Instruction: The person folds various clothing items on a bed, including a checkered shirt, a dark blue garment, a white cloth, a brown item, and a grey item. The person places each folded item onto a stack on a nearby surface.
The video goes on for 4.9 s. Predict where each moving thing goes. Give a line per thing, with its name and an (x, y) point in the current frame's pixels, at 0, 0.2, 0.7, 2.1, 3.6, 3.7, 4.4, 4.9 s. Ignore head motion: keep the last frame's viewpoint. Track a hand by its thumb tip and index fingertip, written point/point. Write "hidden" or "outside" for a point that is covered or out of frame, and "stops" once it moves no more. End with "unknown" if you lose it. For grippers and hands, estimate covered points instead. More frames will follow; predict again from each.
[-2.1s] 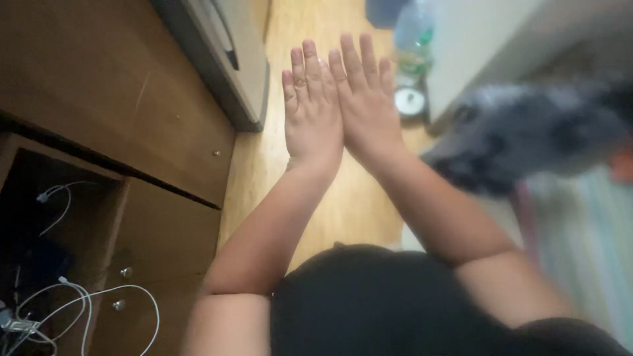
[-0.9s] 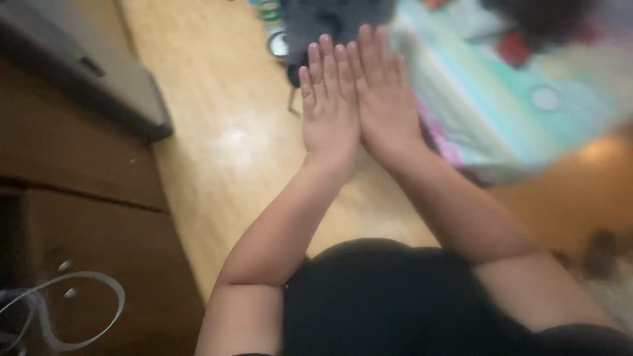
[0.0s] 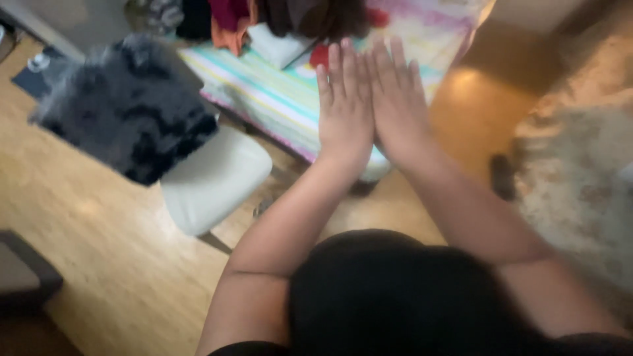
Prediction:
left hand: (359, 99)/(359, 52) (379, 59)/(386, 9) (470, 2)/outside outside outside outside outside outside
right hand: (367, 100)/(370, 50) (390, 65)/(393, 13) (486, 6)/outside outside outside outside outside outside

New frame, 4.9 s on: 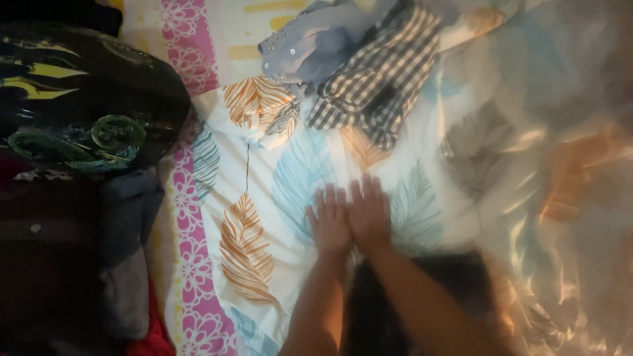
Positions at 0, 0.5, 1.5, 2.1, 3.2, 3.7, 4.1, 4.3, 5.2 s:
black-and-white checkered garment: (376, 77) (376, 77) outside outside outside outside outside outside (342, 355)
right hand: (349, 206)/(357, 182) (402, 177)/(408, 154) unknown

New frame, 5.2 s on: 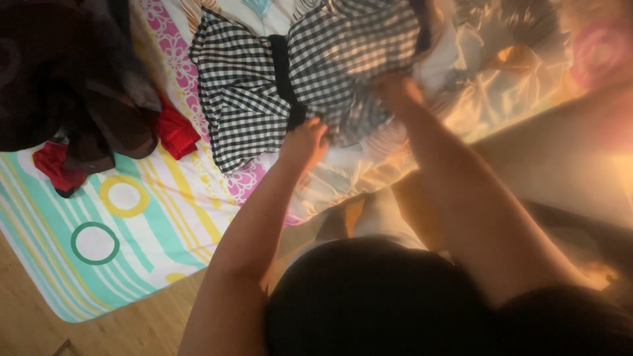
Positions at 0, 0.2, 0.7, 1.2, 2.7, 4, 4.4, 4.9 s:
black-and-white checkered garment: (307, 81) (310, 78) (315, 66) (316, 75) (306, 98) (375, 87) (373, 97) (313, 75)
left hand: (324, 145)/(323, 128) (316, 128)/(314, 113) (302, 42)/(296, 23) (304, 58)/(299, 33) (250, 127)/(240, 125) (328, 86)/(320, 68) (339, 97)/(325, 82) (284, 86)/(286, 87)
right hand: (373, 83)/(378, 69) (401, 63)/(407, 66) outside (399, 17)/(397, 3) (287, 137)/(291, 134) (398, 111)/(398, 116) (387, 119)/(377, 120) (335, 70)/(333, 67)

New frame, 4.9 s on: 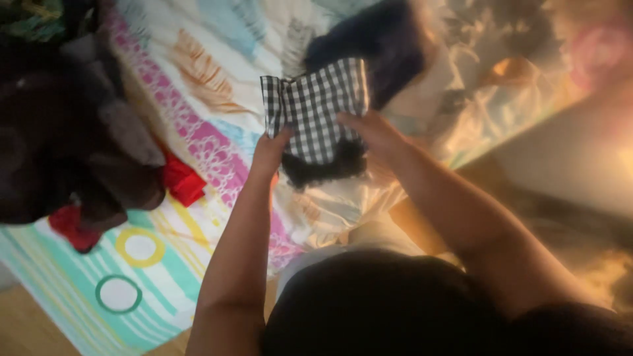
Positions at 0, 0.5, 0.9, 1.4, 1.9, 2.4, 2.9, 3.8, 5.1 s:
black-and-white checkered garment: (316, 119) (280, 147) (280, 156) (271, 158) (271, 158) (271, 158) hidden hidden outside
dark blue plaid garment: (376, 49) (376, 49) (376, 49) (365, 48) (358, 57) (352, 83) (266, 148) (304, 128) outside
left hand: (289, 131)/(290, 129) (258, 168)/(260, 168) (247, 160)/(225, 157) (336, 109)/(316, 100) (337, 78)/(322, 85) (317, 122)/(315, 120) (237, 173)/(236, 167) (235, 160)/(277, 145) outside
right hand: (340, 117)/(336, 110) (307, 136)/(309, 137) (309, 138)/(323, 127) (341, 111)/(345, 79) (388, 43)/(389, 36) (395, 64)/(397, 65) (310, 137)/(316, 127) (365, 162)/(339, 147) outside

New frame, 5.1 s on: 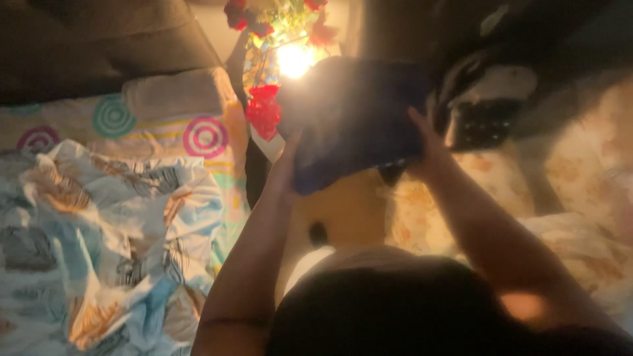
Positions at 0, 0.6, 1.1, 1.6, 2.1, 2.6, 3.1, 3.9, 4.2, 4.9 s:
black-and-white checkered garment: (391, 165) (442, 33) outside outside outside hidden hidden hidden hidden hidden
dark blue plaid garment: (354, 121) (407, 6) outside outside outside outside outside hidden hidden hidden
left hand: (297, 131)/(319, 127) outside outside outside outside outside (419, 8)/outside (381, 196)/(378, 157) (388, 274)/(392, 240) outside
right hand: (412, 110)/(388, 109) outside outside outside outside outside outside (373, 202)/(388, 155) (390, 271)/(401, 236) outside

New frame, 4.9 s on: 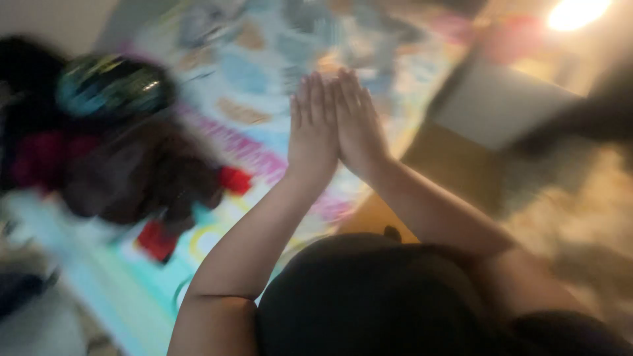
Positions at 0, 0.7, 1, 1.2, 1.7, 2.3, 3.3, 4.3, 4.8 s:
brown garment: (139, 173) (139, 173) (139, 173) (139, 173) (153, 163) (177, 144) (257, 174) stops
white pillow: hidden (78, 217) (78, 217) (78, 217) (78, 217) (78, 217) (100, 205) (44, 186) (130, 119)
left hand: (325, 126)/(326, 83) (214, 167)/(196, 145) (204, 159)/(183, 139) (169, 173)/(133, 164) (127, 189)/(129, 189) (140, 196)/(118, 180) (134, 210)/(126, 204) (21, 238)/(50, 220) (95, 200)/(139, 163)
right hand: (333, 120)/(333, 78) (219, 158)/(204, 138) (204, 149)/(188, 131) (190, 174)/(170, 150) (166, 206)/(150, 181) (120, 128)/(115, 113) (139, 196)/(141, 183) (19, 139)/outside (170, 79)/(143, 52)

